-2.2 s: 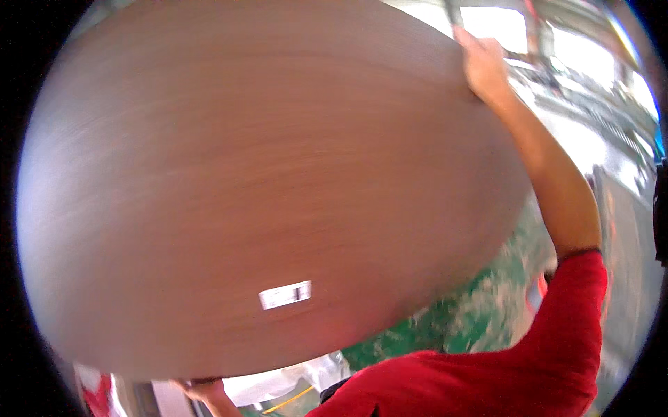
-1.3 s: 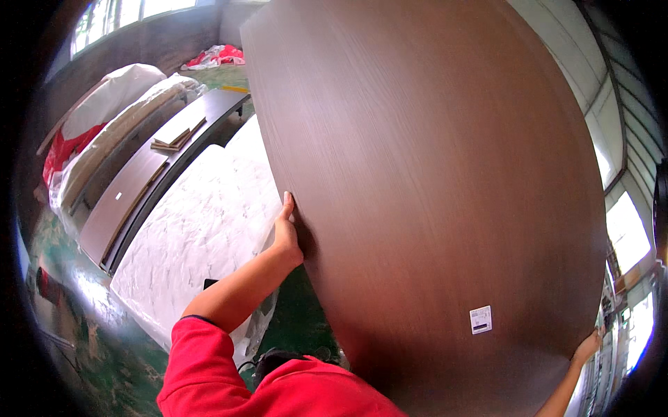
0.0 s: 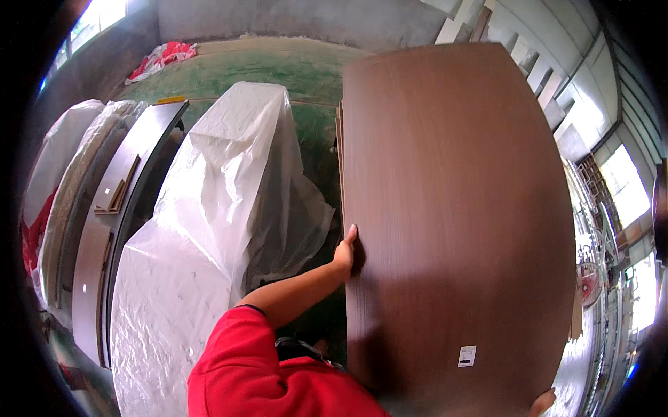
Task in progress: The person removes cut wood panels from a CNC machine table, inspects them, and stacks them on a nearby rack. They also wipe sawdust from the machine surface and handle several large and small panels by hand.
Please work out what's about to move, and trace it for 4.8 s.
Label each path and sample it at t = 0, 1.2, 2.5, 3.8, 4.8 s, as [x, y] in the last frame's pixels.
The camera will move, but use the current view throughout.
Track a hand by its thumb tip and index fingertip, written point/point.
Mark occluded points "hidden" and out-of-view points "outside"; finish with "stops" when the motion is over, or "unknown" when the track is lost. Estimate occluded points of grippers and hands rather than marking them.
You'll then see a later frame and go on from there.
large brown wood panel with white label: [454, 240] [394, 247] [490, 385] stops
left hand: [354, 227]/[369, 238] [348, 186]/[344, 203] [341, 175]/[321, 183] [392, 261]/[382, 257] [397, 279]/[388, 274]
right hand: [556, 386]/[550, 391] [504, 320]/[501, 330] [471, 278]/[477, 276] [373, 379]/[358, 383] [371, 378]/[364, 382]

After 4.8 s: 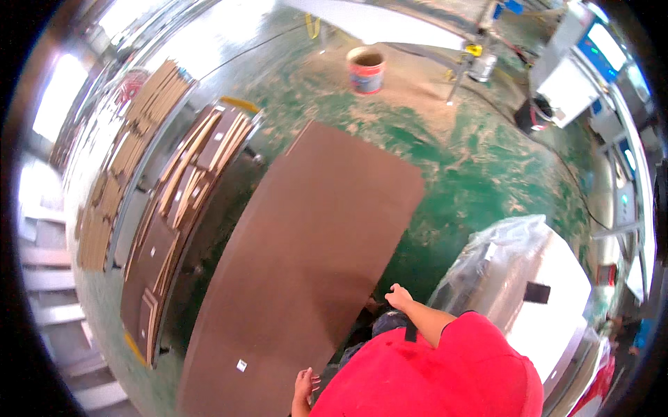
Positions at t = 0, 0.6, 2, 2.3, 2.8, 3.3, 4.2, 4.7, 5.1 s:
left hand: [310, 368]/[312, 371] [348, 320]/[343, 321] [445, 101]/[439, 110] [404, 91]/[399, 98] [354, 114]/[353, 124] [309, 71]/[307, 80] [284, 62]/[283, 70] [280, 45]/[279, 50] [292, 40]/[291, 45]
right hand: [386, 296]/[392, 289] [427, 300]/[429, 295] [499, 106]/[503, 103] [471, 35]/[478, 30] [437, 14]/[440, 7] outside outside [379, 11]/[381, 10] [399, 23]/[410, 27]

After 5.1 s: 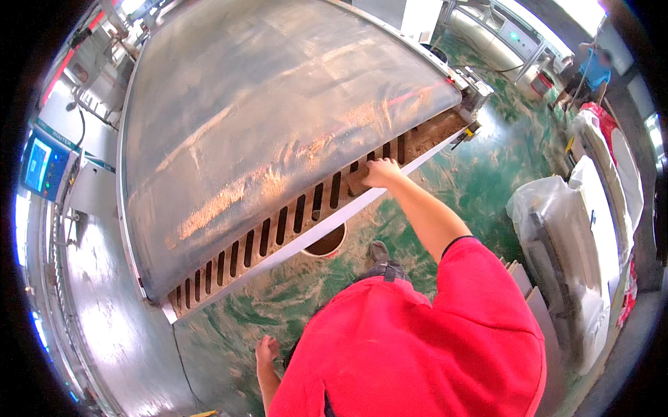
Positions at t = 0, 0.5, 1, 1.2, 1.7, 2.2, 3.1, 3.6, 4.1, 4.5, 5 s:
small flat rectangular scraper: [360, 181] [347, 190] [356, 196] [381, 170] hidden hidden [399, 153] [328, 193] [256, 244] [278, 249] [297, 253]
left hand: [267, 336]/[269, 337] [287, 338]/[287, 338] [308, 317]/[309, 320] [309, 321]/[309, 324] [312, 298]/[312, 301] [318, 313]/[318, 317] [302, 325]/[303, 327] [284, 335]/[286, 336] [257, 346]/[262, 346] [253, 355]/[259, 356] [236, 332]/[241, 333]
right hand: [366, 182]/[372, 166] [362, 183]/[355, 172] [378, 182]/[373, 175] [410, 164]/[404, 157] [461, 121]/[458, 115] [456, 128]/[446, 121] [412, 158]/[399, 150] [345, 201]/[333, 191] [266, 253]/[258, 243] [278, 246]/[265, 240] [292, 246]/[283, 240]

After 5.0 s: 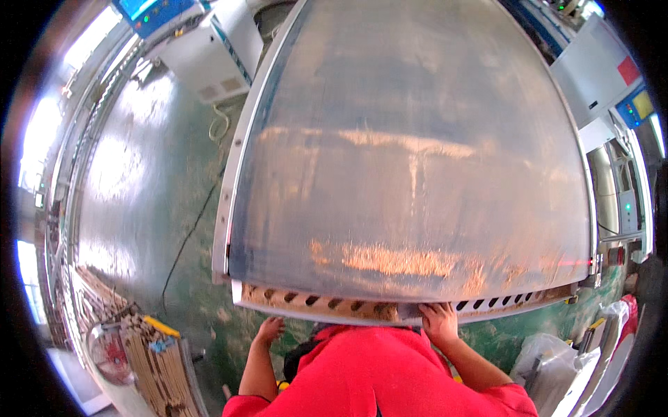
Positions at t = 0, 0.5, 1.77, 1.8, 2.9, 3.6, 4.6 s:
small flat rectangular scraper: [411, 311] [463, 284] [419, 285] [419, 288] [290, 305] [373, 299] [379, 288]
left hand: [280, 318]/[282, 319] [278, 304]/[281, 309] [279, 316]/[277, 315] [279, 317]/[278, 317] [280, 354]/[282, 353] [277, 358]/[281, 356] [284, 356]/[288, 353]
right hand: [426, 317]/[422, 307] [480, 299]/[481, 295] [438, 295]/[434, 283] [438, 298]/[434, 286] [309, 312]/[301, 306] [389, 313]/[389, 310] [394, 308]/[396, 307]

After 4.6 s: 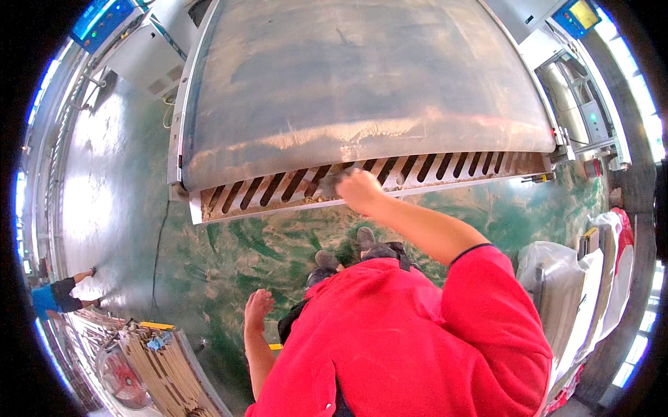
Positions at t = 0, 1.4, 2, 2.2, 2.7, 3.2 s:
small flat rectangular scraper: [333, 182] [330, 196] [390, 180] [403, 182] stops
left hand: [259, 291]/[265, 290] [259, 278]/[263, 279] [252, 269]/[254, 268] [252, 254]/[255, 253] [407, 236]/[409, 210] [465, 213]/[456, 220]
right hand: [351, 195]/[353, 194] [351, 192]/[348, 192] [412, 188]/[406, 178] [415, 203]/[413, 187] [418, 237]/[415, 230] [569, 275]/[577, 252]

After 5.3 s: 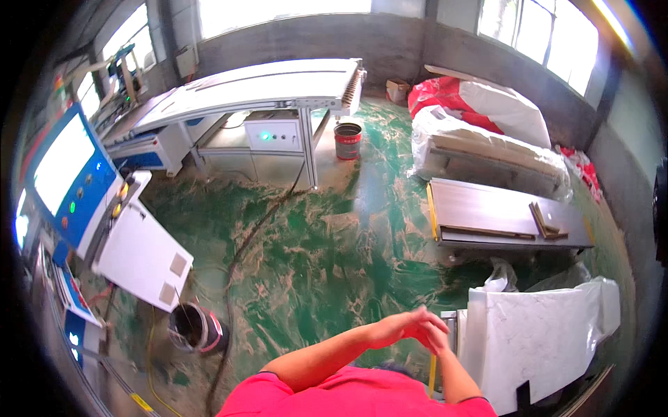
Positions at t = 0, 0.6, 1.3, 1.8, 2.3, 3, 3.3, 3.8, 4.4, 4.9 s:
small narrow brown wood panel with white label: hidden hidden hidden [351, 54] [351, 54] [340, 59] [339, 60] [334, 64] [333, 57] [316, 50]
left hand: [422, 306]/[446, 331] [375, 190]/[366, 197] [406, 103]/[403, 108] [395, 84]/[395, 88] [376, 66]/[373, 68] [345, 62]/[340, 64] [344, 62]/[342, 64] [344, 65]/[341, 65] [345, 56]/[343, 52] [330, 49]/[330, 45]
right hand: [425, 329]/[425, 326] [434, 242]/[433, 255] [432, 183]/[431, 189] [428, 113]/[428, 116] [422, 107]/[422, 109] [396, 77]/[397, 77] [374, 68]/[374, 68] [366, 75]/[366, 76] [321, 71]/[322, 72] [298, 61]/[294, 61]

